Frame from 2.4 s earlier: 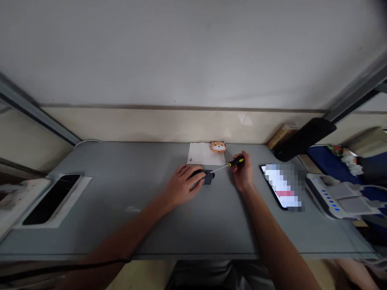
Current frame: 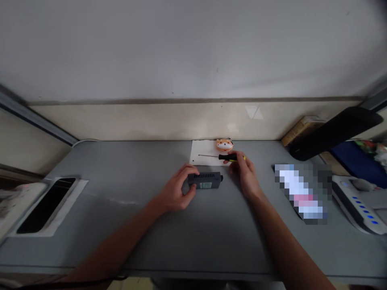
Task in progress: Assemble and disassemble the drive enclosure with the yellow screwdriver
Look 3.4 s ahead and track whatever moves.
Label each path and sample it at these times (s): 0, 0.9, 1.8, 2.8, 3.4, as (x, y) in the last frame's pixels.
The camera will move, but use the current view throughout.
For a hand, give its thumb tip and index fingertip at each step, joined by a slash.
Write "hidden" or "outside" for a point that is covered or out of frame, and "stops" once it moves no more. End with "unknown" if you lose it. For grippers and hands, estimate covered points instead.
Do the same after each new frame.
yellow and black screwdriver: (221, 157) (230, 155) (227, 166) stops
dark gray drive enclosure cover: (205, 180) (215, 184) (212, 178) stops
left hand: (193, 184)/(199, 176) (207, 199)/(209, 171) (195, 169)/(196, 181) (190, 173)/(199, 172) (188, 174)/(199, 172)
right hand: (236, 151)/(228, 155) (248, 148)/(239, 153) (244, 155)/(238, 159) stops

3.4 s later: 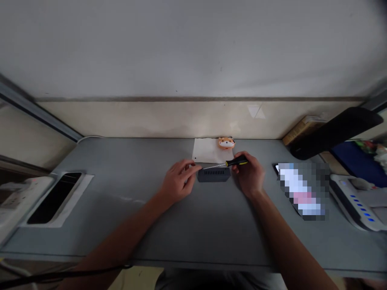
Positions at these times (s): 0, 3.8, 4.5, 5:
yellow and black screwdriver: (227, 164) (326, 200) (217, 162) (231, 160)
left hand: (191, 171)/(202, 169) (198, 176)/(207, 178) (195, 177)/(204, 180) (192, 166)/(202, 167)
right hand: (244, 153)/(238, 157) (363, 170)/(312, 177) (225, 159)/(218, 160) (250, 150)/(236, 156)

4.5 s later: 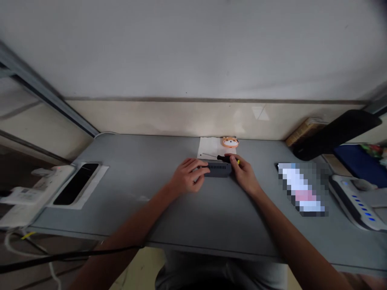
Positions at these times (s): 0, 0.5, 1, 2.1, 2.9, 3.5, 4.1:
yellow and black screwdriver: (221, 158) (234, 156) (251, 159) (251, 157) (256, 155) (255, 156) (258, 184)
left hand: (200, 170)/(209, 173) (198, 160)/(207, 161) (219, 168)/(225, 165) (222, 171)/(233, 165) (207, 161)/(214, 162) (214, 174)/(214, 166) (211, 165)/(212, 167)
right hand: (229, 155)/(222, 157) (252, 147)/(239, 153) (273, 142)/(261, 154) (272, 143)/(263, 153) (281, 141)/(268, 154) (280, 141)/(267, 152) (271, 172)/(253, 185)

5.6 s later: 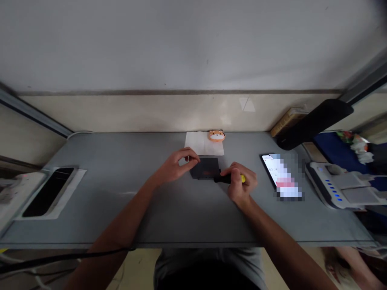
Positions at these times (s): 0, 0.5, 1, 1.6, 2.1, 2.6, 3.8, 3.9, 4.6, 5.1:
yellow and black screwdriver: (223, 179) (231, 165) (237, 161) (240, 159) (232, 166) (226, 177) (241, 161) (242, 160) (248, 166) (242, 171)
dark gray drive enclosure cover: (205, 168) (205, 168) (205, 168) (206, 175) (198, 175) (198, 175) (196, 173) (196, 173) (202, 171) (209, 171)
left hand: (197, 161)/(199, 165) (203, 165)/(202, 169) (192, 148)/(193, 149) (198, 172)/(205, 156) (193, 162)/(207, 161) (195, 162)/(206, 164) (190, 150)/(191, 150) (185, 148)/(187, 148) (201, 176)/(200, 161) (204, 183)/(206, 162)
right hand: (234, 168)/(221, 179) (250, 154)/(235, 162) (256, 150)/(242, 157) (261, 151)/(244, 157) (241, 154)/(231, 165) (234, 159)/(226, 175) (260, 148)/(246, 155) (260, 148)/(247, 155) (263, 153)/(251, 162) (260, 166)/(240, 173)

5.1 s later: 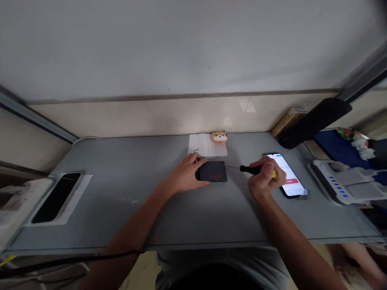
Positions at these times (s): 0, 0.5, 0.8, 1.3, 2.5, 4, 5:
yellow and black screwdriver: (248, 169) (234, 173) (243, 168) (237, 169) (227, 149) (230, 153) (225, 155)
dark gray drive enclosure cover: (213, 172) (223, 170) (231, 169) stops
left hand: (209, 184)/(211, 162) (205, 184)/(209, 157) (203, 184)/(207, 156) (188, 156)/(191, 155) (212, 178)/(211, 171) stops
right hand: (266, 164)/(246, 172) (239, 164)/(229, 174) (257, 155)/(242, 169) (242, 159)/(232, 170) (233, 133)/(228, 138) (242, 130)/(231, 149) (240, 132)/(229, 153)

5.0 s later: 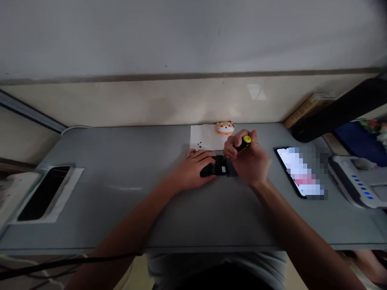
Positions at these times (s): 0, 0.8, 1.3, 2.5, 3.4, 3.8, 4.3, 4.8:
yellow and black screwdriver: (236, 151) (241, 151) (241, 150) (241, 151) (256, 145) (260, 142) (241, 149) (245, 149)
left hand: (215, 176)/(214, 168) (215, 174)/(216, 166) (214, 175)/(216, 166) (215, 175)/(216, 166) (212, 173)/(215, 164) (213, 170)/(216, 164) (205, 167)/(212, 171) (205, 164)/(212, 167)
right hand: (257, 121)/(240, 148) (259, 124)/(247, 149) (252, 127)/(245, 149) (253, 126)/(243, 149) (280, 116)/(268, 145) (296, 114)/(284, 140) (265, 122)/(257, 146) (269, 121)/(257, 148)

